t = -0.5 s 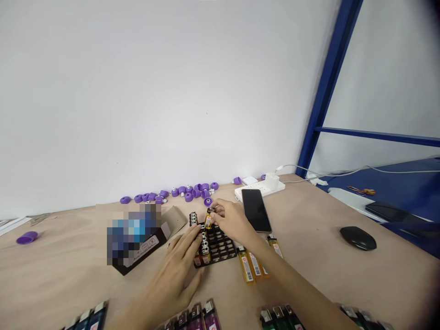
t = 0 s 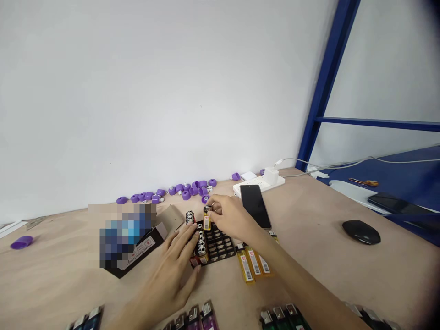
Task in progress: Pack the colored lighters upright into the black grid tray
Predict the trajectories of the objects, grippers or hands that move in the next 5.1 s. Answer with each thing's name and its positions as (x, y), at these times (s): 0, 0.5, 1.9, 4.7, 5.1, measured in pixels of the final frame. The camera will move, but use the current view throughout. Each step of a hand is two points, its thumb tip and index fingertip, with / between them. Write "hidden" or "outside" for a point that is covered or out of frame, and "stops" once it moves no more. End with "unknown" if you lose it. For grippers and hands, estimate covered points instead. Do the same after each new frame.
yellow lighter: (207, 220) (211, 229) (208, 232) (196, 237) (196, 237)
yellow lighter: (278, 249) (278, 249) (278, 249) (279, 258) (217, 291)
yellow lighter: (271, 255) (271, 255) (271, 255) (270, 258) (204, 290)
left hand: (192, 262)/(202, 232) (190, 261)/(201, 233) (194, 256)/(205, 231) (135, 252)/(147, 249) (224, 266)/(229, 268)
right hand: (210, 213)/(205, 210) (212, 228)/(207, 227) (212, 231)/(200, 232) (277, 274)/(257, 228) (214, 315)/(189, 247)

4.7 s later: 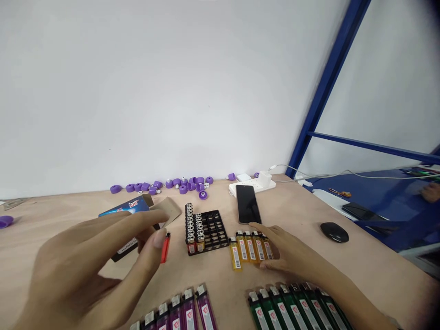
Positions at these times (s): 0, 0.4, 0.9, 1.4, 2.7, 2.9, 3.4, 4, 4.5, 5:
yellow lighter: (267, 247) (224, 261) (195, 201) (202, 211) hidden hidden hidden hidden hidden hidden
yellow lighter: (259, 247) (212, 262) (179, 211) (199, 234) (208, 197) (202, 207) (199, 210) stops
left hand: (161, 224)/(170, 222) (232, 242)/(232, 246) (194, 208)/(196, 216) (187, 232)/(209, 216) (211, 239)/(209, 212) (208, 246)/(210, 216) (199, 242)/(209, 218) stops
right hand: (264, 261)/(250, 222) (216, 285)/(199, 228) (197, 195)/(198, 201) (202, 208)/(201, 210) (211, 189)/(212, 191) (204, 200)/(203, 201) (200, 205)/(197, 207) (201, 207)/(197, 208) stops

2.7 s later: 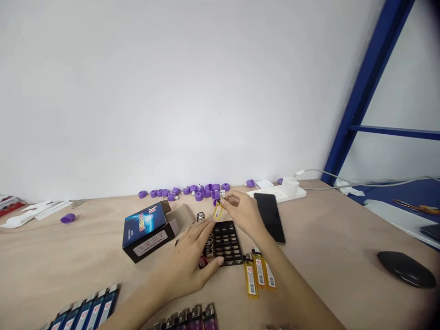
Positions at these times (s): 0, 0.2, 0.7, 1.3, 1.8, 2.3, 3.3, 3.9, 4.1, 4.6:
yellow lighter: (219, 208) (213, 218) (211, 220) (209, 223) (209, 222) (209, 223) hidden hidden (209, 225) (209, 225)
yellow lighter: (269, 273) (269, 273) (269, 273) (269, 273) (269, 273) (269, 273) (269, 273) (259, 273) (224, 282) (201, 220)
yellow lighter: (259, 270) (259, 270) (259, 270) (259, 270) (259, 270) (259, 270) (259, 270) (251, 272) (213, 280) (185, 232)
left hand: (218, 256)/(219, 225) (217, 264)/(219, 230) (208, 257)/(219, 231) (208, 257)/(221, 230) (207, 257)/(220, 234) (206, 257)/(220, 234) (204, 257)/(214, 230) (204, 260)/(209, 233) (227, 287)/(241, 282) (199, 229)/(212, 233)
right hand: (222, 200)/(223, 202) (216, 210)/(214, 212) (212, 216)/(209, 217) (212, 218)/(209, 218) (211, 216)/(207, 218) (213, 218)/(209, 221) (256, 251)/(240, 219) (257, 294)/(244, 237) (226, 313)/(203, 253) (204, 205)/(205, 206)

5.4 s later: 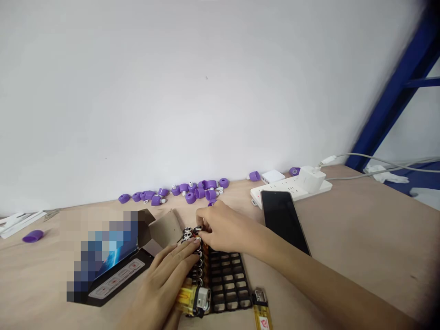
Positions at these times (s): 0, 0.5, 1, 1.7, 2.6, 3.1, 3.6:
yellow lighter: (191, 300) (165, 275) (180, 230) (202, 232) (201, 228) stops
left hand: (174, 286)/(200, 253) (177, 277)/(185, 238) (181, 291)/(192, 246) (198, 303)/(202, 249) outside/(222, 299) outside outside
right hand: (205, 232)/(204, 231) (201, 241)/(190, 237) (181, 222)/(179, 216) (200, 223)/(207, 235) (192, 215)/(189, 217) outside/(312, 313) unknown

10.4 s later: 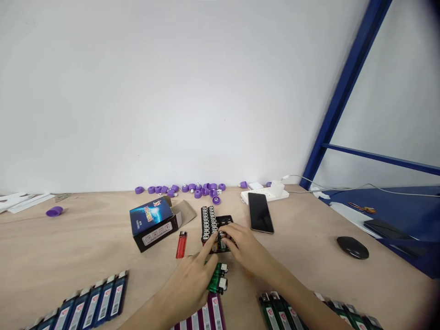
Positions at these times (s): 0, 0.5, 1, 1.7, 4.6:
green lighter: (223, 241) (223, 241) (223, 241) (261, 304) hidden
pair of green lighters: (217, 278) (217, 278) (218, 278) (229, 307) hidden
bunch of blue lighters: (99, 302) (99, 302) (99, 302) (99, 302) outside
left hand: (194, 283)/(213, 272) (195, 286)/(214, 274) (196, 283)/(214, 271) (246, 306)/(253, 305) outside/(138, 309)
right hand: (226, 236)/(216, 235) (225, 237)/(218, 236) (226, 235)/(219, 234) (256, 289)/(253, 280) outside/(206, 290)

